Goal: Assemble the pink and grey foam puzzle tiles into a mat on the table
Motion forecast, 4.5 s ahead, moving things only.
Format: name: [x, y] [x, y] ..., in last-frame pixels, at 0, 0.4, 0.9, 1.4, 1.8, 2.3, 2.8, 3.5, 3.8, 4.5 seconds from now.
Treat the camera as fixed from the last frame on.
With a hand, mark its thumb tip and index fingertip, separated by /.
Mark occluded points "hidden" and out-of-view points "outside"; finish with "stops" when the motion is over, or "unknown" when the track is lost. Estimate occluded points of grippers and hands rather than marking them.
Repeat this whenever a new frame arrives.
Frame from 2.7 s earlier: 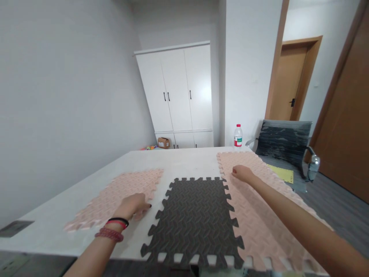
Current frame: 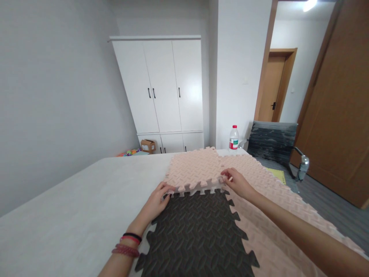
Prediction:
left hand: [168, 193]/[175, 190] [171, 197]/[178, 194] [170, 197]/[177, 192] [172, 200]/[175, 200] [176, 200]/[179, 196] [176, 203]/[184, 195] [184, 201]/[191, 192] [183, 201]/[187, 191] [182, 200]/[185, 186] [178, 197]/[179, 191]
right hand: [223, 177]/[221, 173] [225, 190]/[221, 187] [224, 190]/[218, 189] [223, 196]/[219, 188] [221, 199]/[221, 196] [203, 198]/[205, 195] [204, 197]/[206, 196] [221, 175]/[218, 172] [217, 166]/[215, 163] [214, 159]/[212, 158]

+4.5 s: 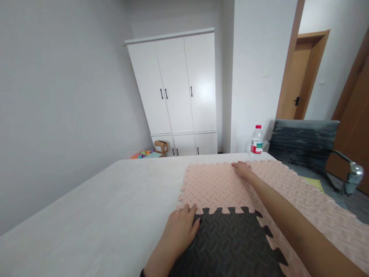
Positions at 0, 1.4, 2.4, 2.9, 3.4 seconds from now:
left hand: [198, 219]/[197, 207] [198, 219]/[199, 220] [192, 217]/[191, 222] [194, 218]/[192, 222] [193, 219]/[193, 219]
right hand: [236, 166]/[232, 163] [222, 245]/[212, 223] [322, 219]/[311, 203] [329, 212]/[319, 208] [332, 230]/[316, 212]

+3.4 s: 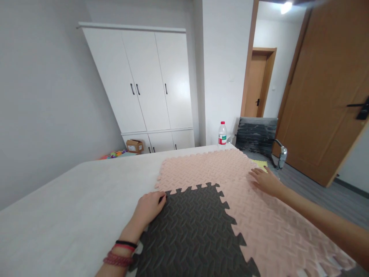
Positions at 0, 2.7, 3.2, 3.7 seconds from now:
pink foam puzzle tile: [269, 216] hidden [235, 193] [214, 199]
pink foam puzzle tile: [229, 164] [229, 164] [205, 144] [193, 151]
left hand: [165, 196]/[165, 198] [177, 229]/[179, 203] [178, 237]/[179, 204] [178, 248]/[180, 205]

